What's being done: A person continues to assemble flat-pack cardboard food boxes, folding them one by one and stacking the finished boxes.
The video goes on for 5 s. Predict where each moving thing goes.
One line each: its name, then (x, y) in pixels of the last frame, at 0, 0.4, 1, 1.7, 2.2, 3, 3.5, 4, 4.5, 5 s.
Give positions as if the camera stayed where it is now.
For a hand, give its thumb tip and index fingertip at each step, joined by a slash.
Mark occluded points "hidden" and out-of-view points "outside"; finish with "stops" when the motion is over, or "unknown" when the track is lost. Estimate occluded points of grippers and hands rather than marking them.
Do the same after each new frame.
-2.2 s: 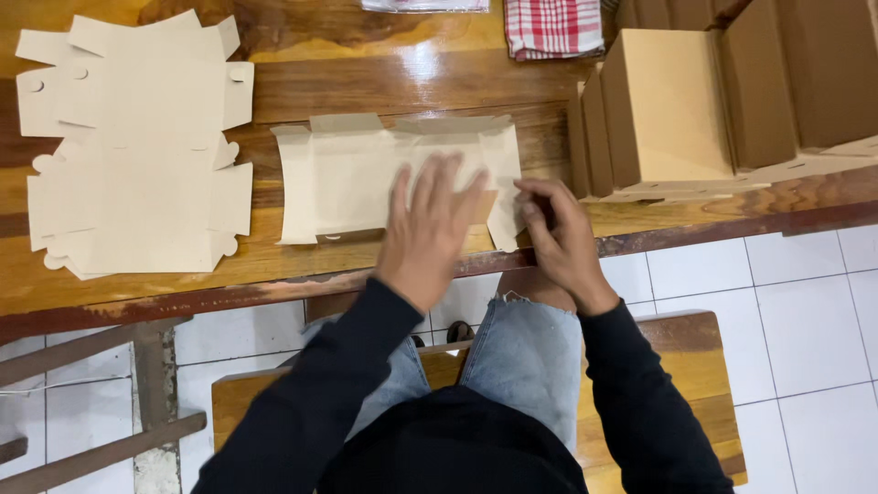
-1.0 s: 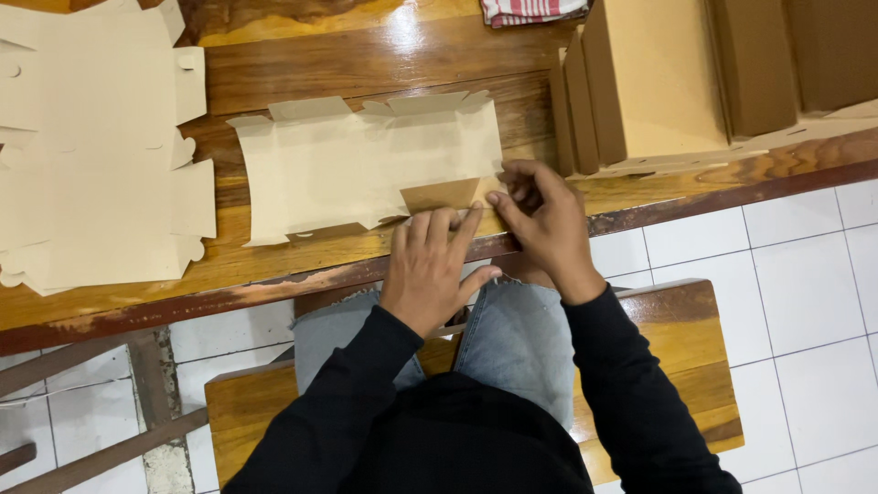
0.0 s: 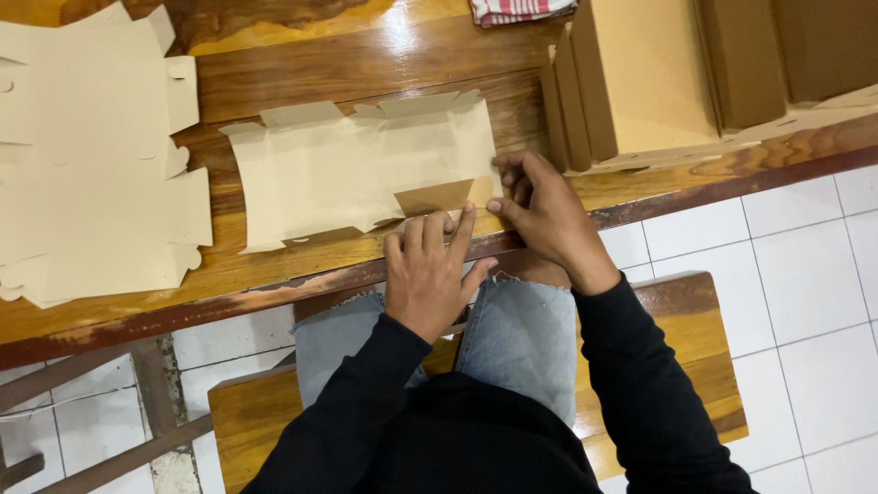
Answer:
partly folded cardboard food box: (365, 170) (364, 172) (366, 165) (367, 165) (362, 168) (388, 138) (386, 173) stops
left hand: (492, 264)/(469, 211) (492, 265)/(469, 211) (462, 278)/(468, 241) (416, 234)/(432, 206) (414, 244)/(433, 201) (337, 306)/(311, 284) (302, 279)/(297, 249) (272, 177)/(274, 151) (308, 80)/(270, 45) (296, 95)/(299, 49)
right hand: (492, 206)/(496, 163) (496, 208)/(498, 164) (478, 239)/(497, 196) (475, 243)/(488, 190) (517, 202)/(506, 171) (446, 232)/(440, 192) (394, 312)/(396, 271) (483, 107)/(480, 85) (418, 58)/(429, 26) (427, 67)/(416, 23)

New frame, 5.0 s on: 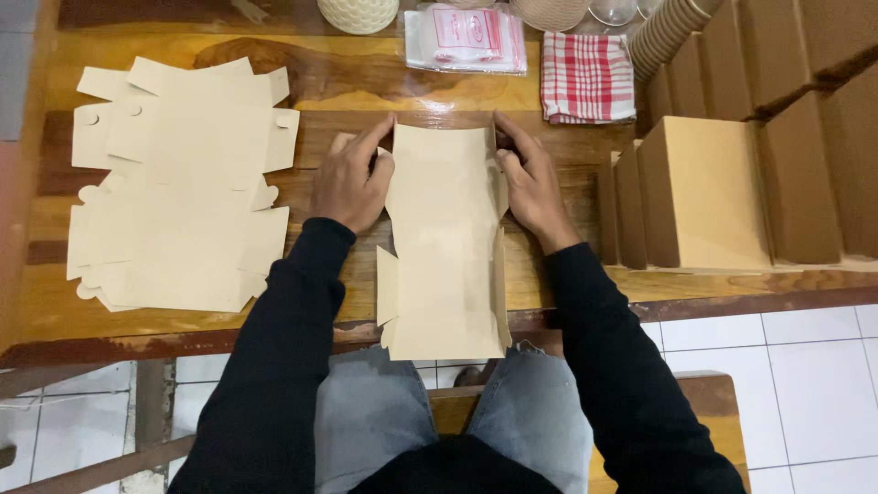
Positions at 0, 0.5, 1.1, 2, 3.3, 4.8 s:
partly folded cardboard food box: (443, 240) (444, 242) (444, 251) (449, 257) stops
left hand: (385, 158)/(393, 119) (378, 156)/(400, 115) (404, 141)/(404, 126) (497, 159)/(494, 149) (491, 172)/(497, 152) (490, 159)/(496, 146)
right hand: (502, 151)/(498, 113) (511, 153)/(495, 122) (514, 150)/(498, 146) (514, 161)/(525, 146) (506, 161)/(523, 139) (513, 161)/(521, 149)

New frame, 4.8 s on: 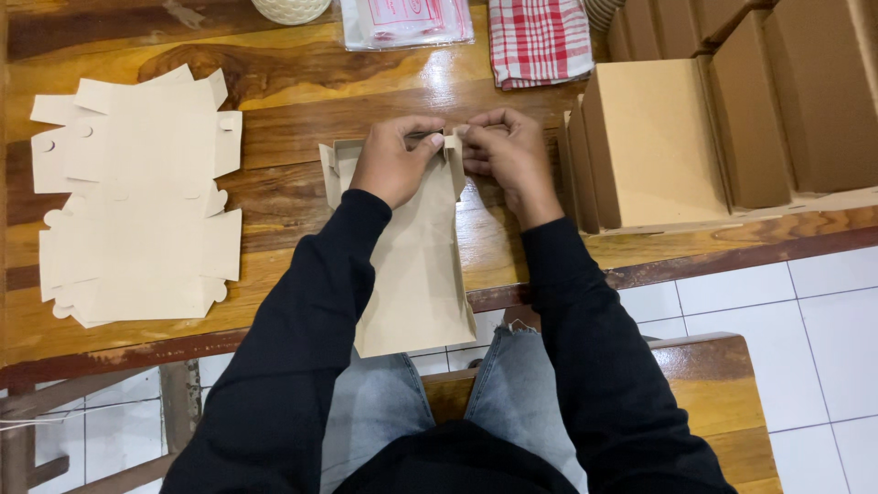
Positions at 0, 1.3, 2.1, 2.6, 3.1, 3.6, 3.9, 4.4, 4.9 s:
left hand: (438, 136)/(445, 121) (320, 112)/(305, 105) (322, 147)/(286, 125) (318, 158)/(265, 124) (334, 148)/(333, 138) (345, 147)/(329, 138) (319, 146)/(328, 97) (323, 150)/(326, 92) (309, 259)/(308, 226)
right hand: (461, 134)/(471, 122) (458, 106)/(475, 110) (345, 152)/(342, 134) (338, 150)/(340, 143) (336, 151)/(342, 136) (394, 126)/(419, 93) (469, 132)/(446, 107) (471, 135)/(449, 104) (490, 204)/(488, 184)

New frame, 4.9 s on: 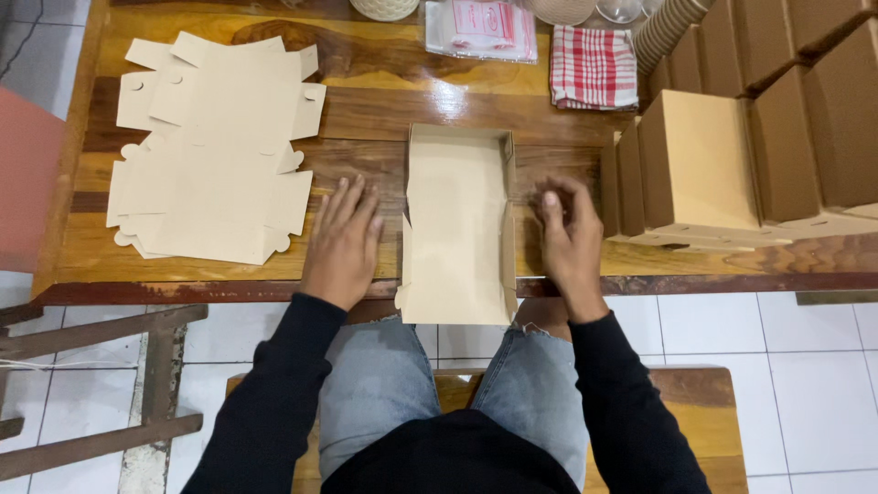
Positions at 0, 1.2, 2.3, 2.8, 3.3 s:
left hand: (378, 222)/(377, 194) (370, 219)/(388, 187) (426, 247)/(413, 198) (437, 246)/(412, 197) (451, 241)/(358, 148)
right hand: (549, 196)/(548, 179) (536, 213)/(524, 198) (503, 231)/(512, 201) (502, 238)/(522, 203) (506, 244)/(548, 177)

